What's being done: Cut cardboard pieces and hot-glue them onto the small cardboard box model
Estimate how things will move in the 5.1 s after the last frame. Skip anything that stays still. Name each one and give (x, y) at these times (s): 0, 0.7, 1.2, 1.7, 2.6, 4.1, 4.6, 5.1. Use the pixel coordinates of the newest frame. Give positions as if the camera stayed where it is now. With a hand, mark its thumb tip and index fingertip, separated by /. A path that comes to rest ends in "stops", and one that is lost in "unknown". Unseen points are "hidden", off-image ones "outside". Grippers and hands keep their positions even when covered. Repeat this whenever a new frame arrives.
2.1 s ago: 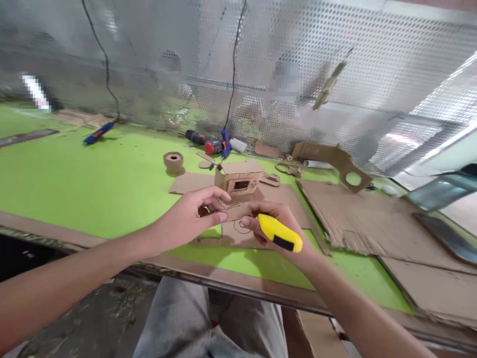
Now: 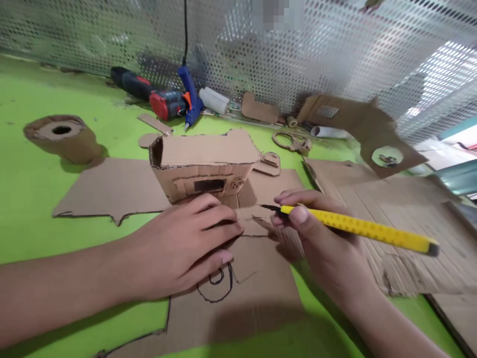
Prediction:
yellow utility knife: (352, 226) (319, 230) hidden hidden (311, 257) hidden hidden (274, 285)
small rectangular cardboard piece: (252, 221) (246, 217) (241, 221) (240, 221) (243, 220) (248, 222) (249, 225) (250, 229)
left hand: (228, 250)/(246, 232) (226, 251)/(245, 240) (220, 235)/(238, 239) (225, 234)/(231, 242) (223, 237)/(234, 242) (223, 246)/(234, 245) unknown
right hand: (287, 206)/(280, 207) (271, 219)/(270, 214) unknown

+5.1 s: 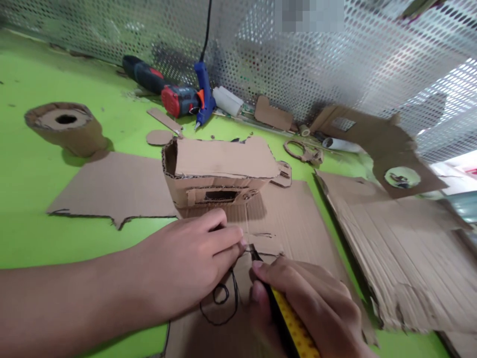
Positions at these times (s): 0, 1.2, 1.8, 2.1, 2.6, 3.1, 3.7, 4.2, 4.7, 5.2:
yellow utility knife: (288, 318) (384, 263) (357, 236) (351, 232) (347, 236) (350, 238) (365, 239) (402, 248) (396, 264) (377, 282)
small rectangular cardboard piece: (258, 244) (259, 245) (256, 243) (256, 243) (257, 244) (257, 243) (259, 243) (263, 241) (260, 236) (256, 234)
left hand: (228, 266)/(234, 259) (231, 253)/(249, 254) (230, 256)/(251, 254) (231, 259)/(250, 254) (231, 260)/(249, 258) (232, 260)/(251, 256) (227, 259)/(251, 250) (225, 258)/(253, 252) (227, 254)/(257, 246) (228, 251)/(260, 238)
right hand: (262, 282)/(258, 284) (306, 231)/(295, 227) (288, 218)/(286, 219) (283, 215)/(284, 228) (278, 217)/(279, 234) (275, 217)/(277, 238) (291, 218)/(294, 238) (325, 213)/(318, 225) (298, 220)/(295, 227) (280, 228)/(282, 235)

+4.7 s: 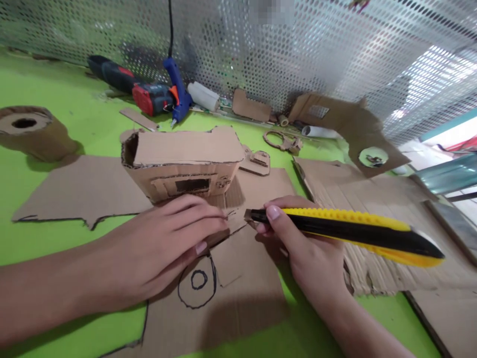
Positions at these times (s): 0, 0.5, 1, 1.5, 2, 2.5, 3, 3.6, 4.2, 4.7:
yellow utility knife: (349, 230) (334, 249) (315, 266) (324, 267) (310, 259) (370, 263) outside (178, 335) (165, 296) (169, 274)
small rectangular cardboard piece: (234, 221) (232, 220) (233, 221) (234, 222) (235, 222) (232, 245) (221, 230) (207, 219) (184, 190) (152, 156)
left hand: (202, 241)/(232, 231) (204, 239)/(236, 223) (205, 245)/(237, 224) (205, 243)/(238, 225) (207, 251)/(240, 228) (195, 253)/(226, 247) (191, 238)/(219, 231) (187, 232)/(215, 212) (177, 203)/(200, 183) (151, 170)/(157, 170)
right hand: (266, 202)/(268, 209) (253, 212)/(256, 218) (255, 222)/(258, 235) (258, 219)/(259, 236) (253, 222)/(256, 242) (286, 203)/(282, 201) (222, 316)/(212, 314) (182, 305)/(155, 267) (166, 274)/(156, 255) (166, 248)/(161, 237)

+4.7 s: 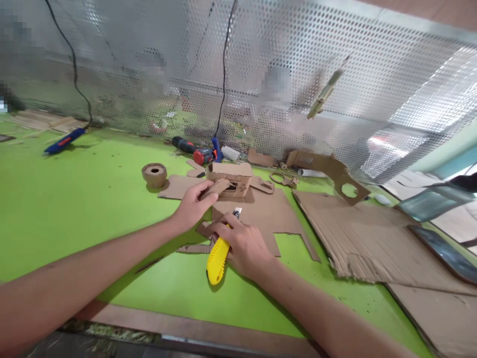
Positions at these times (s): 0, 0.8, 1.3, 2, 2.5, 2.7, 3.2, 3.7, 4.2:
yellow utility knife: (219, 255) (284, 219) (256, 237) (252, 281) (250, 280) (251, 257) (239, 249) (242, 256) (241, 259)
small rectangular cardboard piece: (218, 187) (238, 244) (207, 228) (209, 165) (222, 212) (229, 216) (233, 217) (236, 222) (232, 226)
long pointed cardboard scrap: (196, 249) (207, 252) (217, 254) (216, 256) (224, 266) stops
left hand: (218, 193)/(217, 194) (222, 246)/(246, 244) (210, 195)/(215, 196) (216, 178)/(213, 172) (225, 213)/(230, 199) (226, 216)/(231, 200) (234, 225)/(236, 201) (234, 233)/(236, 204) (234, 236)/(236, 204)
right hand: (218, 238)/(213, 233) (268, 200)/(265, 204) (239, 219)/(240, 218) (232, 273)/(231, 257) (236, 255)/(233, 251) (241, 230)/(238, 231) (237, 224)/(231, 219) (238, 228)/(234, 228) (237, 230)/(235, 231)

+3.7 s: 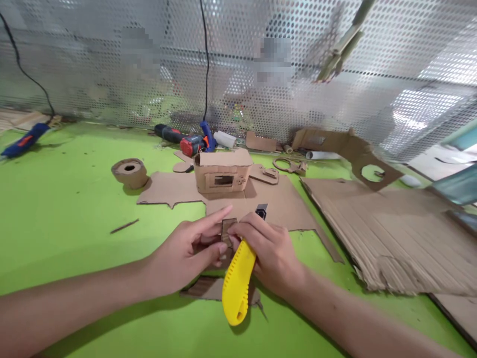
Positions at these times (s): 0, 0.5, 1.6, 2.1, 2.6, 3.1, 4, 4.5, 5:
yellow utility knife: (240, 275) (238, 281) (266, 286) (299, 242) (257, 284) (249, 284) (249, 293) (270, 291) (251, 281)
small rectangular cardboard piece: (229, 232) (223, 238) (228, 237) (221, 227) (221, 223) (225, 225) (226, 236) stops
left hand: (228, 246)/(231, 204) (228, 250)/(231, 204) (227, 246)/(229, 211) (223, 230)/(223, 219) (227, 228)/(218, 238) (230, 239)/(221, 248) (226, 250)/(215, 254) (224, 247)/(217, 247) (225, 252)/(215, 257)
right hand: (234, 237)/(230, 237) (233, 240)/(231, 240) (243, 238)/(241, 241) (259, 204)/(263, 204) (233, 237)/(226, 233) (236, 238)/(227, 233) (238, 239)/(235, 245) (241, 233)/(242, 239) (230, 238)/(233, 237)

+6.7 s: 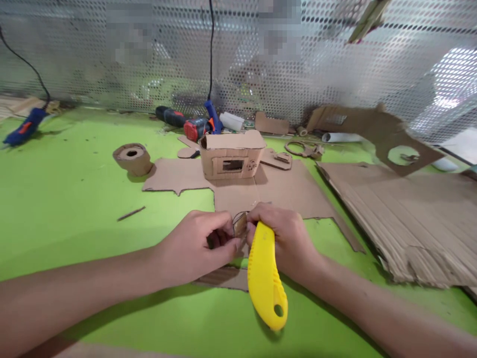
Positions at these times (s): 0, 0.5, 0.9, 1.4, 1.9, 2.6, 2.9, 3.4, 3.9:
yellow utility knife: (265, 272) (290, 274) (266, 267) (267, 270) (259, 280) (256, 287) (265, 291) (277, 298) (269, 284)
small rectangular cardboard piece: (240, 224) (239, 222) (235, 220) (235, 225) (232, 228) (233, 232) (234, 229) (234, 229) (231, 223)
left hand: (238, 242)/(227, 248) (238, 230)/(230, 236) (239, 234)/(235, 239) (235, 241)/(224, 247) (233, 242)/(229, 245) (233, 246)/(227, 249) (244, 245)/(237, 245) (238, 245)/(235, 243) (239, 229)/(234, 235)
right hand: (249, 224)/(249, 231) (251, 219)/(249, 222) (246, 220)/(243, 221) (245, 226)/(244, 228) (243, 227)/(240, 228) (246, 230)/(243, 233) (248, 230)/(248, 236) (248, 235)/(249, 237) (246, 229)/(243, 227)

